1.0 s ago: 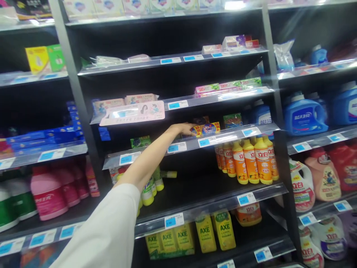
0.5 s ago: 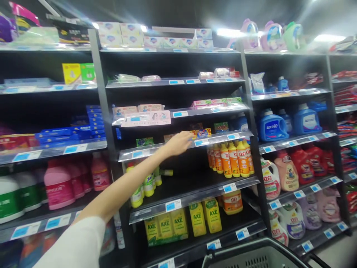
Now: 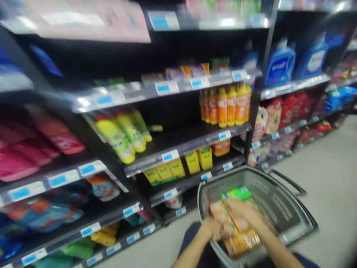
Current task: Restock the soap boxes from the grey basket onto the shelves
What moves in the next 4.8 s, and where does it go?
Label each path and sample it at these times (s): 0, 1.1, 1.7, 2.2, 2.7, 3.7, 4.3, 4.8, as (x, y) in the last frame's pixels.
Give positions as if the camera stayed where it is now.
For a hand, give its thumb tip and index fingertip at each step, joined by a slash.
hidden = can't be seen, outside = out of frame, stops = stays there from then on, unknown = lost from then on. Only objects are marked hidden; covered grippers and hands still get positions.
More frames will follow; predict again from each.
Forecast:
yellow and blue OMO soap pack: (250, 238) (250, 238) (250, 238) (243, 235) (218, 202) (211, 205) (210, 214) (215, 208)

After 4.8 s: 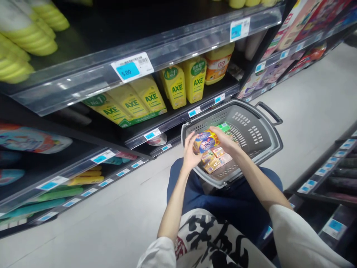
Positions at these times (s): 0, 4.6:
left hand: (204, 148)/(197, 134) (213, 140)/(218, 140)
right hand: (209, 127)/(208, 130) (231, 113)/(228, 115)

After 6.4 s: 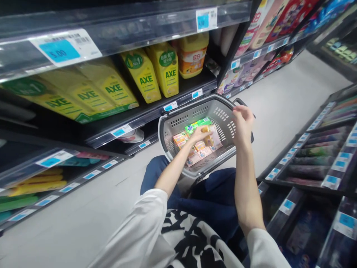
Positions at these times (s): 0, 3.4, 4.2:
yellow and blue OMO soap pack: hidden (199, 115) (208, 115)
right hand: (234, 110)/(236, 107) (202, 120)/(218, 110) (207, 116)/(219, 109)

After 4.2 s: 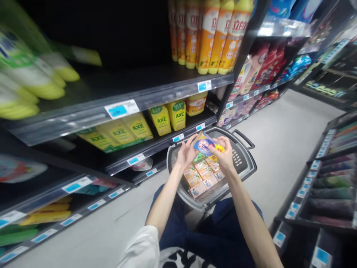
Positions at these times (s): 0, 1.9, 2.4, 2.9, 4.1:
yellow and blue OMO soap pack: (208, 146) outside outside hidden hidden
left hand: (188, 142)/(199, 135) outside outside outside (196, 168)/(196, 159)

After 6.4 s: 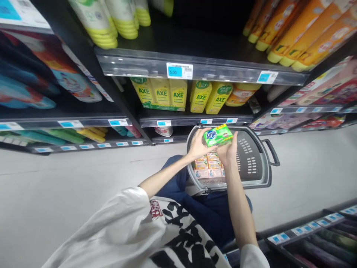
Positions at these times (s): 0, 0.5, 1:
green soap pack: (218, 136) (232, 147) (237, 143)
left hand: (216, 147)/(212, 129) (221, 168)/(229, 177) (221, 161)/(230, 165)

